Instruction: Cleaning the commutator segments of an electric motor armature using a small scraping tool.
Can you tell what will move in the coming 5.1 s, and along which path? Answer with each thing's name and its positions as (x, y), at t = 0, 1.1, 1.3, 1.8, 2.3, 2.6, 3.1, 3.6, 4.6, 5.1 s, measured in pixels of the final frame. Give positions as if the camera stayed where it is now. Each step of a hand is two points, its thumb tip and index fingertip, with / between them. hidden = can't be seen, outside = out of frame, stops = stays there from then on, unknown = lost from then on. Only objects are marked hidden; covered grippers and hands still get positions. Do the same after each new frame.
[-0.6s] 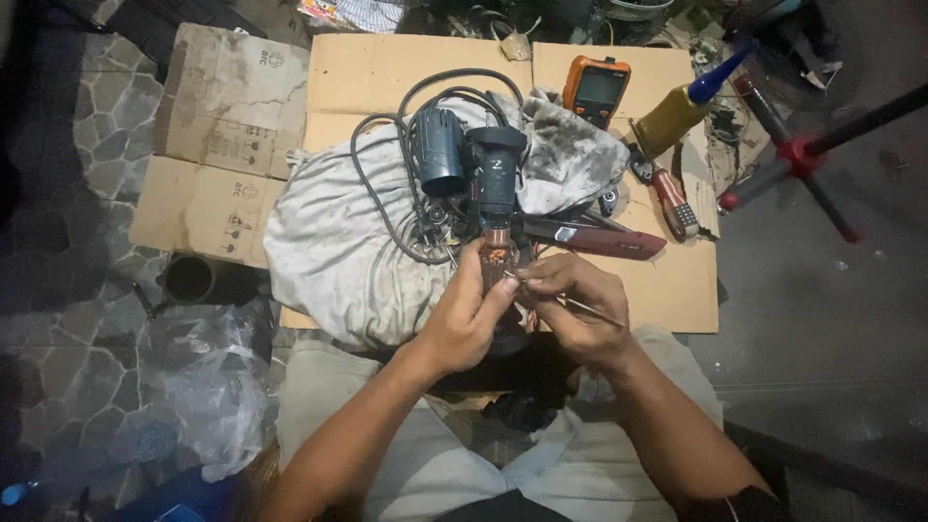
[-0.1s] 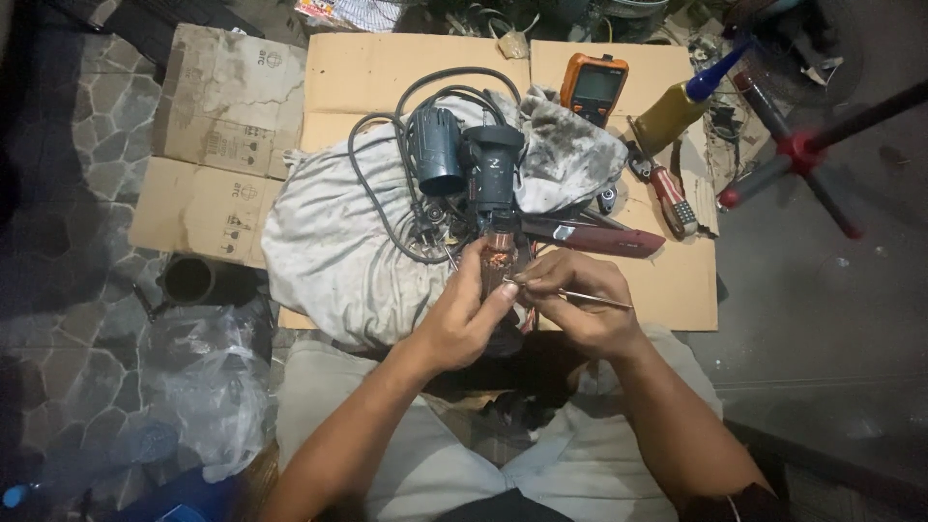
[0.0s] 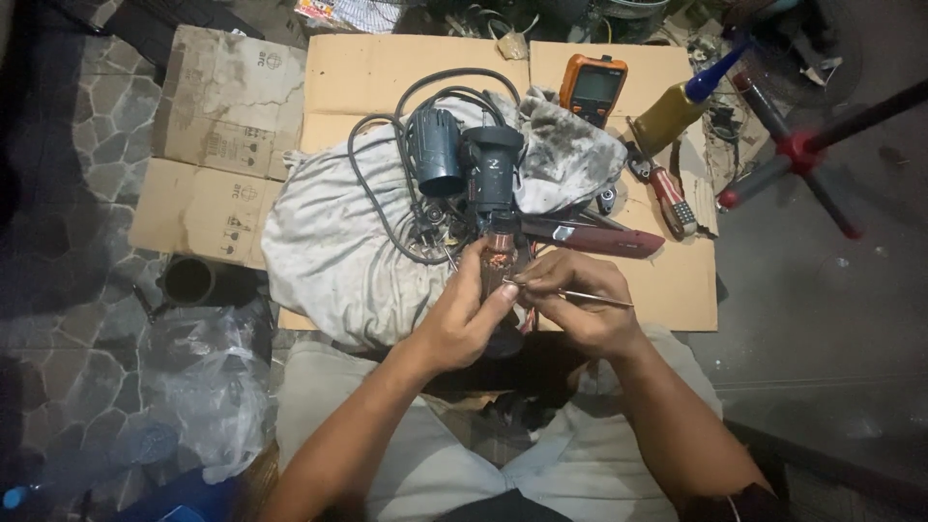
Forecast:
left hand: (508, 291)/(501, 246) (509, 285)/(505, 240) (507, 283)/(507, 242) (511, 291)/(501, 238) (513, 290)/(505, 238) (509, 289)/(504, 239) (510, 286)/(502, 236) (514, 290)/(504, 239) (507, 274)/(508, 241) (484, 259)/(510, 242)
right hand: (532, 296)/(538, 296) (524, 298)/(532, 296) (524, 292)/(529, 293) (527, 295)/(536, 292) (532, 299)/(539, 295) (527, 295)/(536, 295) (523, 294)/(531, 294) (527, 295)/(535, 292) (533, 287)/(544, 290) (544, 268)/(541, 255)

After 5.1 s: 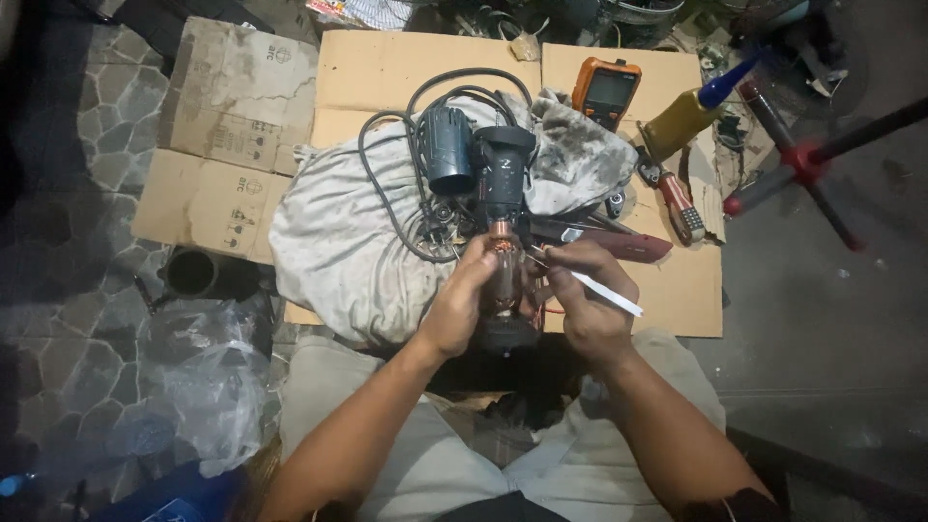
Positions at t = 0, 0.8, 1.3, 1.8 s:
thin metal tweezers: (587, 283) (583, 263) (579, 263) (587, 262)
left hand: (495, 259)/(520, 243) (491, 277)/(508, 227) (490, 276)/(505, 225) (487, 266)/(495, 226)
right hand: (553, 270)/(551, 256) (555, 262)/(552, 237) (543, 270)/(544, 226) (557, 260)/(545, 240)

